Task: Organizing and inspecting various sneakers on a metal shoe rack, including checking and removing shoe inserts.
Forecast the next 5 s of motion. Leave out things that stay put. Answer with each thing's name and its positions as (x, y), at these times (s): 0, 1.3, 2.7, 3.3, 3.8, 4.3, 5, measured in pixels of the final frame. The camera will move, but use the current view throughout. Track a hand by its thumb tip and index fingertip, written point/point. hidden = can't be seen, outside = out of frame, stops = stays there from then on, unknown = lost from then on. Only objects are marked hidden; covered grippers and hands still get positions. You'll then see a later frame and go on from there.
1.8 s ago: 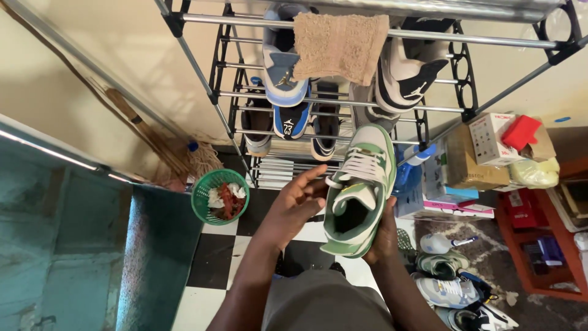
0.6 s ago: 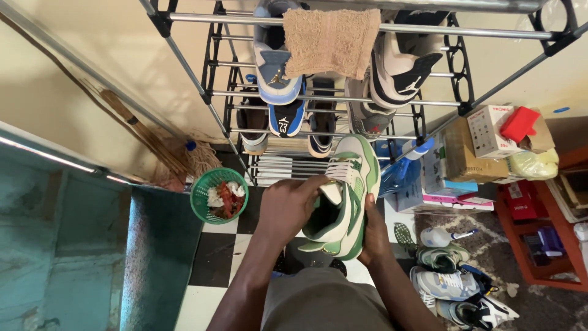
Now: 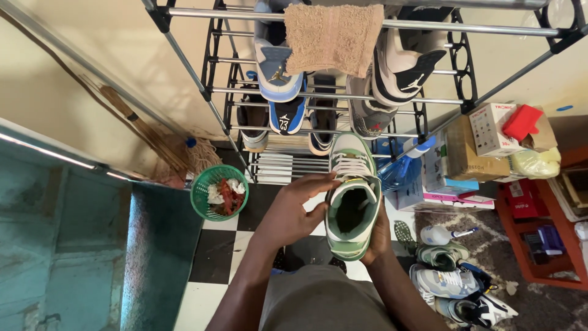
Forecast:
green and white sneaker: (353, 195) (350, 195) (340, 205) (371, 228) (463, 273) (525, 305) outside
left hand: (325, 208)/(339, 180) (305, 192)/(314, 171) (265, 182)/(280, 180) (285, 182)/(302, 186) (384, 210)/(393, 214) (488, 210)/(481, 220) outside/(581, 293)
right hand: (379, 195)/(354, 189) (403, 202)/(369, 181) (407, 219)/(380, 188) (452, 250)/(419, 220) (523, 299)/(506, 282) outside outside

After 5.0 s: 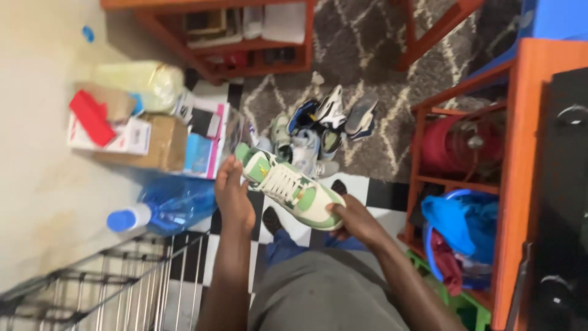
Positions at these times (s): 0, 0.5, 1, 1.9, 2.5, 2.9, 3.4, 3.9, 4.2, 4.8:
green and white sneaker: (292, 190) (375, 140) (363, 148) (378, 143) (378, 143) hidden hidden hidden hidden hidden
left hand: (236, 165)/(234, 158) (330, 161)/(330, 164) (339, 150)/(340, 153) (338, 127)/(340, 128) (275, 161)/(260, 137) outside/(261, 272) outside outside outside outside
right hand: (331, 205)/(329, 212) (373, 156)/(365, 167) (368, 157)/(364, 165) (346, 133)/(343, 134) (307, 223)/(275, 165) (285, 294)/(219, 233) outside outside outside outside

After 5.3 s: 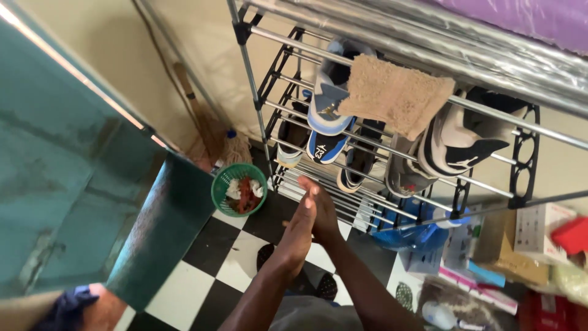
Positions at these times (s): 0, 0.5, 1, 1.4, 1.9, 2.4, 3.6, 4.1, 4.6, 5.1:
light blue, white and black high-top sneaker: (293, 136) (293, 136) (293, 136) (285, 133) (288, 145) (275, 165) (347, 239) (430, 274) (403, 251) (381, 262)
left hand: (306, 201)/(310, 194) (246, 164)/(261, 165) (244, 158)/(257, 164) (240, 157)/(255, 163) (233, 163)/(249, 167) (238, 165)/(251, 170) (291, 217)/(311, 203) (326, 212)/(355, 198) (342, 200)/(349, 199) (312, 186)/(327, 175)
right hand: (315, 188)/(305, 176) (265, 155)/(282, 139) (260, 171)/(266, 153) (272, 174)/(280, 149) (278, 176)/(283, 166) (277, 192)/(278, 181) (403, 299)/(417, 255) outside/(452, 286) (453, 306)/(425, 268) (412, 325)/(438, 279)

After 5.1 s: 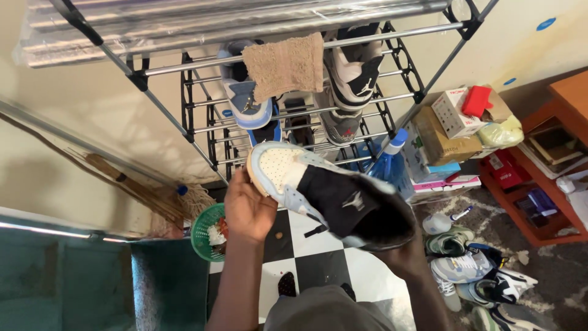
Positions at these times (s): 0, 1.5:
left hand: (246, 165)/(258, 152) (308, 168)/(313, 154)
right hand: (374, 230)/(384, 187) (385, 211)/(379, 205)

